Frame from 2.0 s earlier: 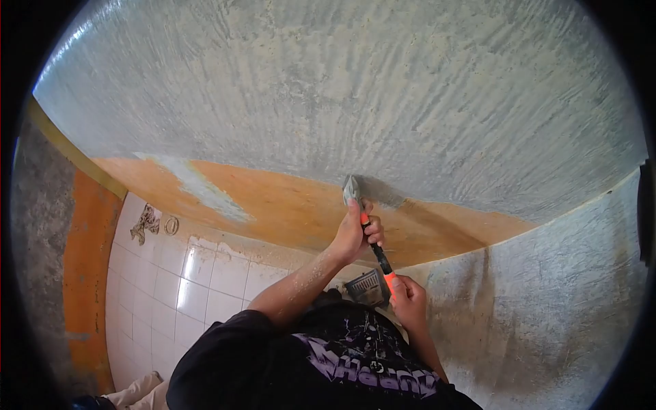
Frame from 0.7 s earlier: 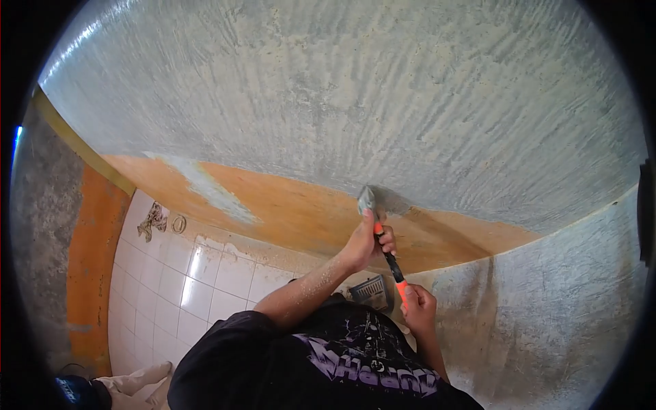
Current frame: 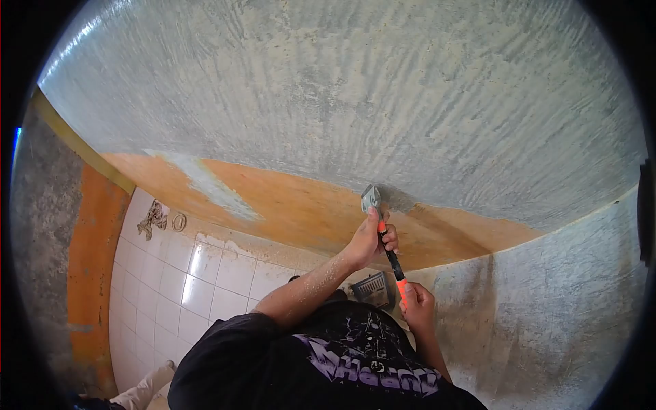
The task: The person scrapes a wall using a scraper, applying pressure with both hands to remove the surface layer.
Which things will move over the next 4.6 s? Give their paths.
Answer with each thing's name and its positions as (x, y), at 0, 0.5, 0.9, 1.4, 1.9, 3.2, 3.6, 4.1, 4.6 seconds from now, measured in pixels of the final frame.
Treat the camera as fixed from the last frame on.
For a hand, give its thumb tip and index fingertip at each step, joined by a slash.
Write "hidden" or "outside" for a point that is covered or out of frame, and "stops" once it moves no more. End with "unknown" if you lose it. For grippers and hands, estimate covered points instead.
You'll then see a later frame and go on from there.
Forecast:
orange and black long-handled scraper: (387, 246) (378, 241) (377, 241) (389, 246) (375, 242) (365, 236) (359, 234) (365, 238) (343, 232)
left hand: (370, 205)/(386, 222) (357, 201)/(377, 218) (355, 200)/(374, 217) (370, 204)/(389, 223) (354, 199)/(374, 215) (338, 195)/(363, 209) (333, 193)/(359, 206) (337, 193)/(360, 209) (315, 187)/(339, 202)
right hand: (407, 285)/(400, 288) (399, 280)/(392, 284) (398, 282)/(391, 286) (408, 285)/(401, 289) (397, 280)/(392, 284) (391, 277)/(387, 281) (383, 276)/(380, 281) (388, 280)/(382, 284) (368, 275)/(364, 279)

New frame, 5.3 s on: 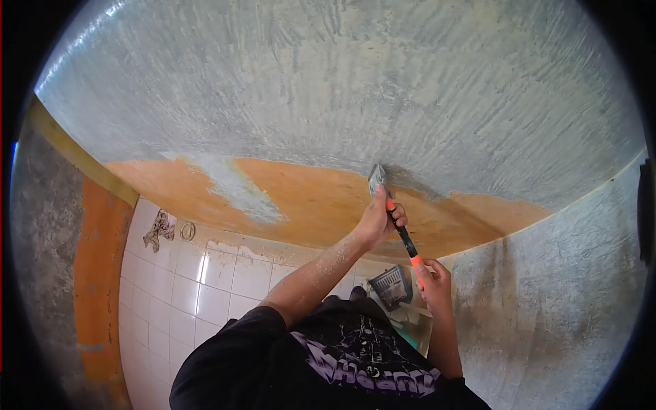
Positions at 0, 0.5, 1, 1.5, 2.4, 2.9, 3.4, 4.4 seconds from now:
orange and black long-handled scraper: (400, 227) (418, 234) (436, 237) (446, 237) (431, 226) (447, 234) (441, 233) (426, 228)
left hand: (376, 183)/(393, 198) (400, 191)/(413, 207) (423, 197)/(435, 211) (433, 200)/(446, 214) (410, 190)/(427, 202) (427, 195)/(444, 209) (422, 196)/(439, 209) (404, 192)/(423, 202)
right hand: (419, 264)/(417, 266) (431, 273)/(424, 264) (448, 274)/(441, 267) (457, 272)/(451, 263) (451, 260)/(444, 254) (462, 269)/(456, 262) (458, 267)/(454, 258) (446, 264)/(441, 258)

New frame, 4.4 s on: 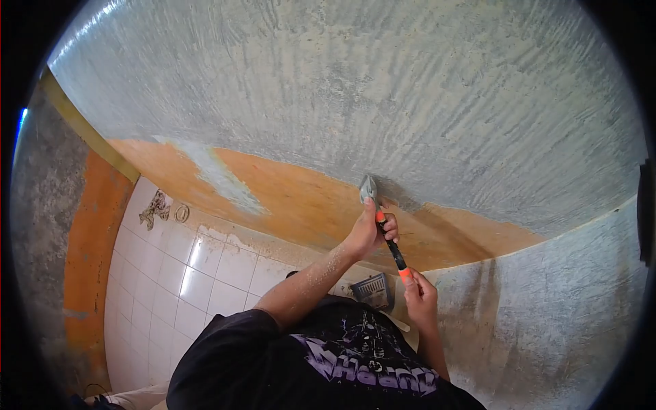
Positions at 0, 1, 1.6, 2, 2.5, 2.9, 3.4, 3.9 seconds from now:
orange and black long-handled scraper: (390, 239) (373, 232) (353, 227) (350, 226) (370, 231) (363, 227) (354, 225) (354, 227)
left hand: (368, 197)/(389, 210) (346, 190)/(372, 202) (324, 184)/(351, 193) (322, 180)/(347, 195) (343, 187)/(365, 203) (337, 186)/(359, 201) (325, 183)/(351, 195) (328, 182)/(352, 197)
right hand: (408, 280)/(405, 273) (394, 276)/(393, 270) (375, 269)/(375, 261) (375, 267)/(375, 262) (392, 270)/(391, 267) (387, 269)/(387, 266) (378, 266)/(378, 264) (377, 268)/(375, 267)

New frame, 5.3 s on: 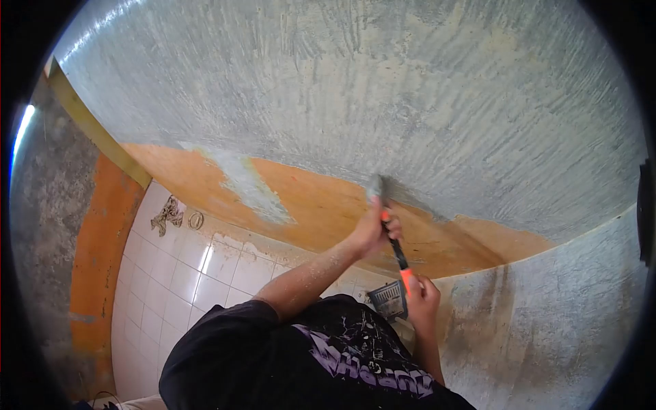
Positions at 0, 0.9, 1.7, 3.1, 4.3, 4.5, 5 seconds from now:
orange and black long-handled scraper: (394, 240) (365, 226) (380, 231) (381, 233) (363, 228) (364, 232) (367, 232)
left hand: (367, 192)/(388, 209) (339, 183)/(363, 198) (359, 189)/(377, 208) (357, 190)/(379, 205) (339, 185)/(359, 199) (343, 186)/(361, 204) (344, 188)/(362, 205)
right hand: (411, 278)/(408, 281) (389, 267)/(388, 270) (397, 275)/(396, 275) (401, 273)/(402, 270) (384, 269)/(385, 271) (380, 273)/(382, 275) (384, 273)/(385, 278)

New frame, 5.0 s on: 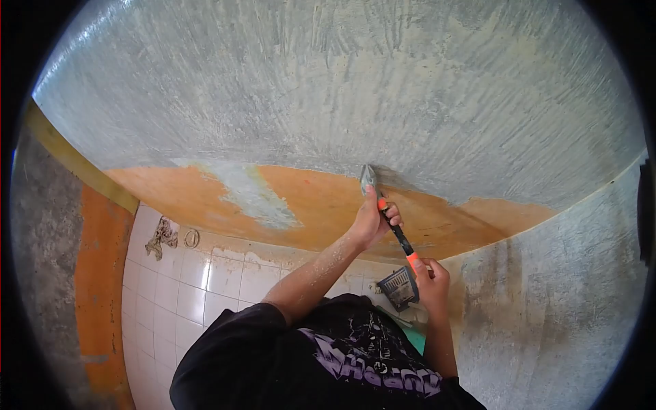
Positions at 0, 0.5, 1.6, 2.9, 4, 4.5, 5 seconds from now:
orange and black long-handled scraper: (395, 227) (394, 225) (404, 236) (393, 217) (409, 225) (394, 221) (384, 219)
left hand: (367, 186)/(387, 200) (363, 183)/(385, 197) (391, 195)/(403, 209) (362, 185)/(384, 188) (382, 192)/(403, 196) (366, 189)/(389, 192) (353, 186)/(377, 190)
right hand: (417, 263)/(416, 267) (416, 260)/(416, 262) (417, 277)/(411, 272) (421, 253)/(416, 248) (430, 260)/(425, 256) (416, 256)/(412, 251) (409, 254)/(406, 248)

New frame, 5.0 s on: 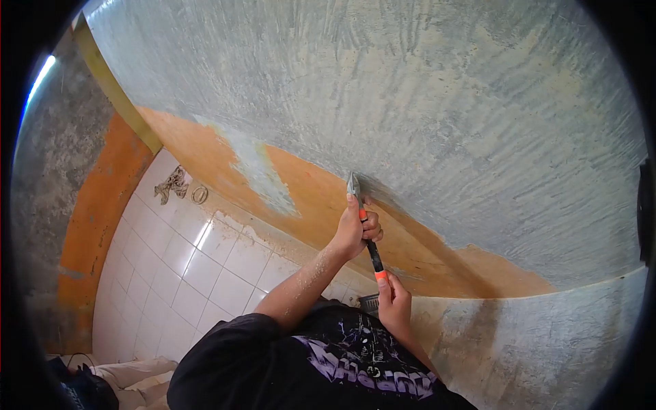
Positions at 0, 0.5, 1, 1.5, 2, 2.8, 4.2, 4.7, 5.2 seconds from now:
orange and black long-handled scraper: (369, 236) (358, 230) (347, 225) (303, 194) (302, 200) (371, 240) (343, 226) (330, 220) (331, 220)
left hand: (346, 193)/(371, 204) (337, 186)/(362, 199) (325, 180)/(348, 193) (275, 157)/(300, 166) (274, 160)/(294, 176) (353, 192)/(369, 218) (325, 179)/(342, 205) (315, 174)/(328, 198) (312, 171)/(328, 197)
right hand: (382, 280)/(383, 274) (372, 276)/(372, 271) (359, 271)/(360, 266) (326, 234)/(329, 231) (326, 239)/(323, 237) (382, 281)/(377, 284) (356, 270)/(352, 277) (343, 265)/(340, 269) (346, 266)/(342, 269)

